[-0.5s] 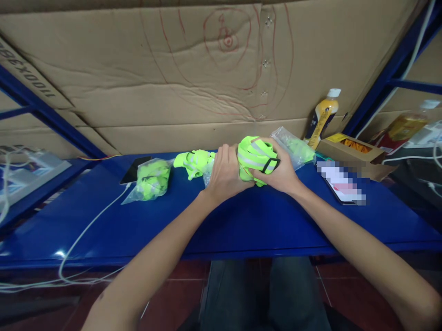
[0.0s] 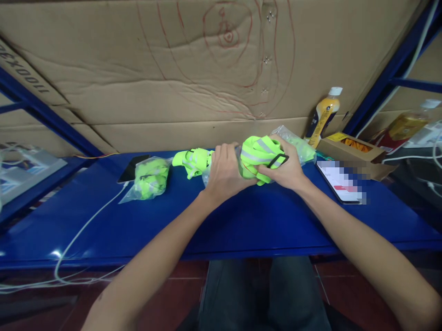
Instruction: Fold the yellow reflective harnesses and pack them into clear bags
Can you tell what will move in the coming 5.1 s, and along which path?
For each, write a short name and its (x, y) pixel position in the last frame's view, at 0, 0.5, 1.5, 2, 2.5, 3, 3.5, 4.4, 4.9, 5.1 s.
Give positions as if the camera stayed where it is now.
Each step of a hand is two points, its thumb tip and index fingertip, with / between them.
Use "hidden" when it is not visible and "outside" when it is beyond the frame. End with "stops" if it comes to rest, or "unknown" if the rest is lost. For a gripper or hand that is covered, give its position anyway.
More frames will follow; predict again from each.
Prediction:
yellow reflective harness: (261, 158) (260, 156) (258, 152) (258, 155) (256, 158) (257, 161) (257, 159) (250, 164) (252, 167) (253, 161)
clear plastic bag: (236, 161) (211, 169) (212, 168) (233, 168) (223, 171) (213, 174) (232, 175) (232, 169) (231, 171) (242, 162)
right hand: (258, 167)/(261, 149) (251, 163)/(263, 154) (250, 163)/(260, 140) (251, 162)/(264, 152) (248, 168)/(258, 154) (249, 173)/(251, 147) (247, 165)/(257, 158) (250, 166)/(251, 157) (248, 174)/(258, 171) (251, 164)/(262, 163)

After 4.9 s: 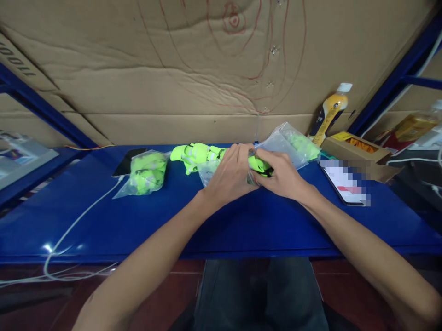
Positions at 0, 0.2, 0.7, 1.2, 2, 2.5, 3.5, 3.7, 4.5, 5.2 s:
yellow reflective harness: (256, 165) (256, 158) (255, 163) (255, 162) (246, 168) (239, 159) (249, 189) (249, 185) (253, 185) (253, 168)
clear plastic bag: (232, 167) (244, 159) (245, 163) (245, 163) (245, 165) (239, 158) (247, 185) (247, 181) (250, 181) (252, 164)
left hand: (258, 176)/(257, 150) (262, 177)/(253, 142) (256, 174)/(250, 151) (254, 172)/(248, 151) (257, 171)/(250, 157) (256, 162)/(238, 139) (253, 152)/(247, 151) (251, 149)/(244, 151) (257, 148)/(253, 156) (254, 144)/(253, 145)
right hand: (251, 171)/(261, 168) (254, 161)/(266, 160) (253, 171)/(250, 159) (253, 162)/(252, 157) (253, 170)/(258, 179) (244, 168)/(244, 172) (256, 155)/(258, 169) (257, 153)/(260, 150) (259, 149)/(264, 158) (258, 146)/(270, 166)

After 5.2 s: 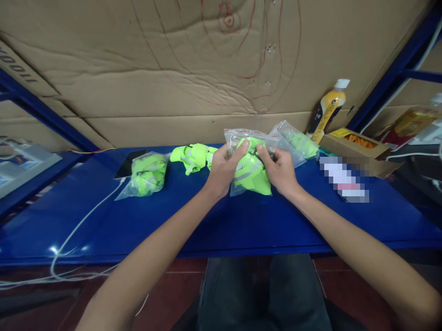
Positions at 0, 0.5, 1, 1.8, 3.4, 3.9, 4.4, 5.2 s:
yellow reflective harness: (251, 167) (253, 171) (254, 167) (253, 168) (205, 132) (226, 127) (237, 130) (231, 138)
clear plastic bag: (249, 163) (253, 166) (253, 162) (252, 163) (201, 130) (223, 123) (236, 127) (231, 136)
yellow reflective harness: (195, 156) (195, 156) (195, 156) (195, 156) (229, 167) (227, 169) stops
left hand: (251, 143)/(250, 144) (254, 146)/(253, 153) (257, 152)/(252, 156) (256, 148)/(239, 165) (200, 116)/(199, 122) (219, 115)/(214, 123) (232, 121)/(229, 124) (220, 182)/(223, 162)
right hand: (255, 145)/(268, 165) (262, 139)/(267, 160) (262, 139)/(265, 156) (265, 136)/(267, 156) (249, 165)/(252, 153) (237, 186)/(239, 173) (246, 168)/(253, 165) (235, 186)/(240, 164)

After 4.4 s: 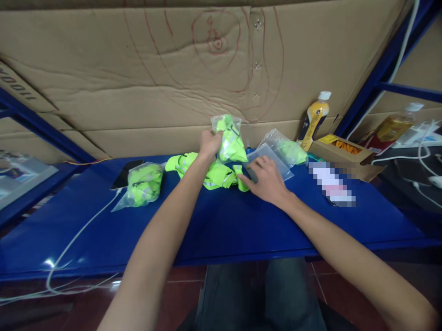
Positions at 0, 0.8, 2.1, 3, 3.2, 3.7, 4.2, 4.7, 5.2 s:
yellow reflective harness: (231, 139) (224, 148) hidden hidden hidden hidden hidden hidden hidden
clear plastic bag: (229, 137) (224, 146) hidden hidden hidden hidden hidden hidden hidden
yellow reflective harness: (222, 176) (220, 178) (226, 145) (227, 146) (225, 147) (248, 148) (232, 152) (242, 154) (232, 160)
left hand: (225, 131)/(222, 133) (215, 190)/(217, 171) (238, 122)/(234, 91) (233, 132)/(231, 127) (229, 124)/(228, 127) (242, 134)/(238, 119) (224, 104)/(218, 116) (236, 112)/(226, 111) (222, 91)/(217, 111)
right hand: (238, 176)/(247, 172) (229, 194)/(234, 173) (234, 115)/(248, 131) unknown

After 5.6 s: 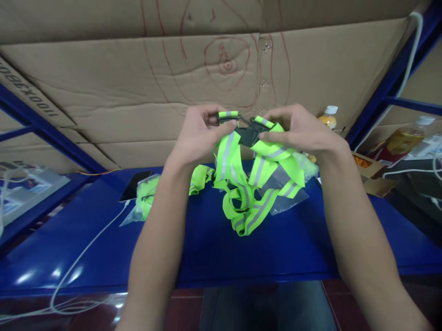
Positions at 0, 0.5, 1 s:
yellow reflective harness: (252, 171) (244, 175) (248, 175)
left hand: (245, 124)/(234, 123) (235, 131)/(231, 125) (246, 148)/(247, 138)
right hand: (254, 139)/(258, 135) (250, 146)/(249, 137) (253, 143)/(253, 135)

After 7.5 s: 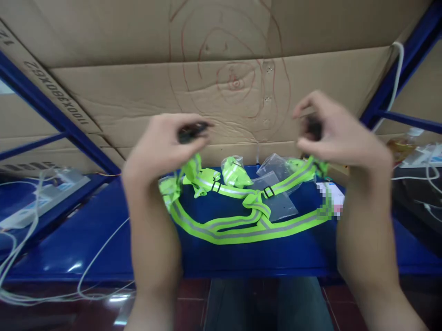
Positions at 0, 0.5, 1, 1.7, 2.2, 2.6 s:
yellow reflective harness: (250, 210) (253, 209) (254, 210) (253, 209) (257, 195) (256, 188)
left hand: (210, 139)/(216, 131) (243, 156)/(253, 149) (250, 159)/(256, 152) (250, 159)/(262, 150) (254, 153)/(251, 142) (262, 163)/(258, 133)
right hand: (299, 145)/(290, 121) (260, 165)/(244, 133) (260, 168)/(242, 132) (244, 181)/(232, 119) (262, 143)/(273, 148) (264, 140)/(268, 141)

